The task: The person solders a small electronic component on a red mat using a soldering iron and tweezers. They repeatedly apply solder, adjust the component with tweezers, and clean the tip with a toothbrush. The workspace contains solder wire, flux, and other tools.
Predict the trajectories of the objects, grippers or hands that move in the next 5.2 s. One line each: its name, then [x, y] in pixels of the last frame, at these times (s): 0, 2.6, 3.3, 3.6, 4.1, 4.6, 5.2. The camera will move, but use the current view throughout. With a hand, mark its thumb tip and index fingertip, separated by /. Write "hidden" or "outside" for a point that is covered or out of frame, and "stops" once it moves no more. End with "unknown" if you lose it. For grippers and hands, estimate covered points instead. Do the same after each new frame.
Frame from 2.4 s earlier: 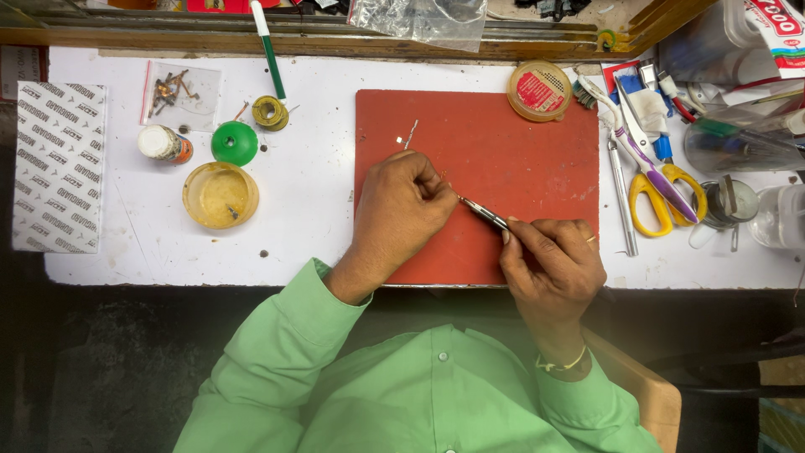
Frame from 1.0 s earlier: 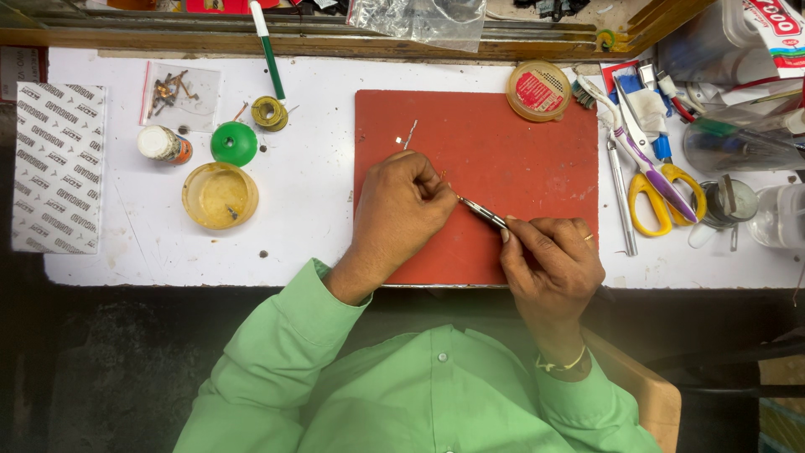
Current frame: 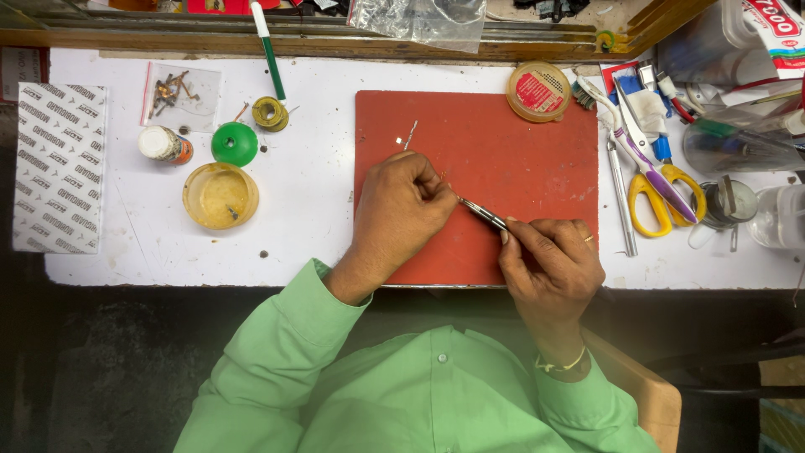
metal tweezers: [488, 215] [515, 184] [501, 207] stops
small copper-colored flex component: [452, 191] hidden [464, 179] stops
left hand: [447, 187]/[430, 201] [483, 168]/[464, 169] [457, 179]/[442, 188] stops
right hand: [508, 233]/[511, 219] [530, 186]/[533, 176] [523, 226]/[530, 213] stops

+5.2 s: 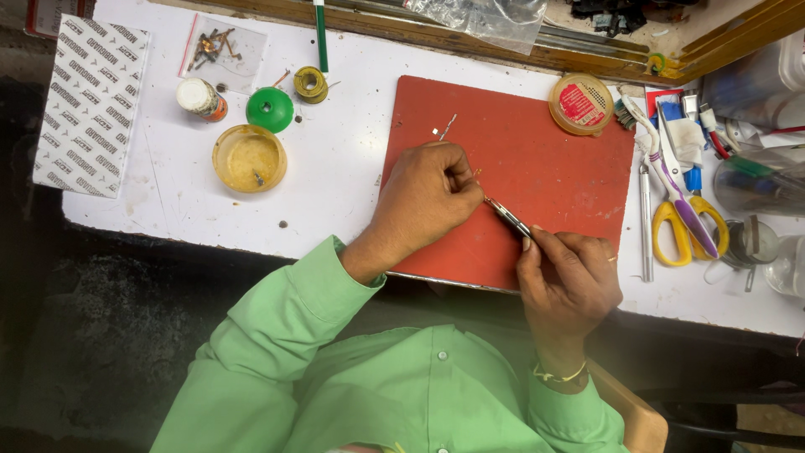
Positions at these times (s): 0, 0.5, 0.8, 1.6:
metal tweezers: [512, 220] [511, 219] [512, 220] [540, 215]
small copper-colored flex component: [481, 187] [481, 188] [481, 188] [478, 170]
left hand: [472, 185]/[457, 194] [472, 186]/[457, 193] [472, 186]/[456, 193] [473, 166]/[461, 177]
right hand: [530, 240]/[537, 226] [529, 239]/[537, 226] [531, 240]/[538, 226] [553, 236]/[565, 225]

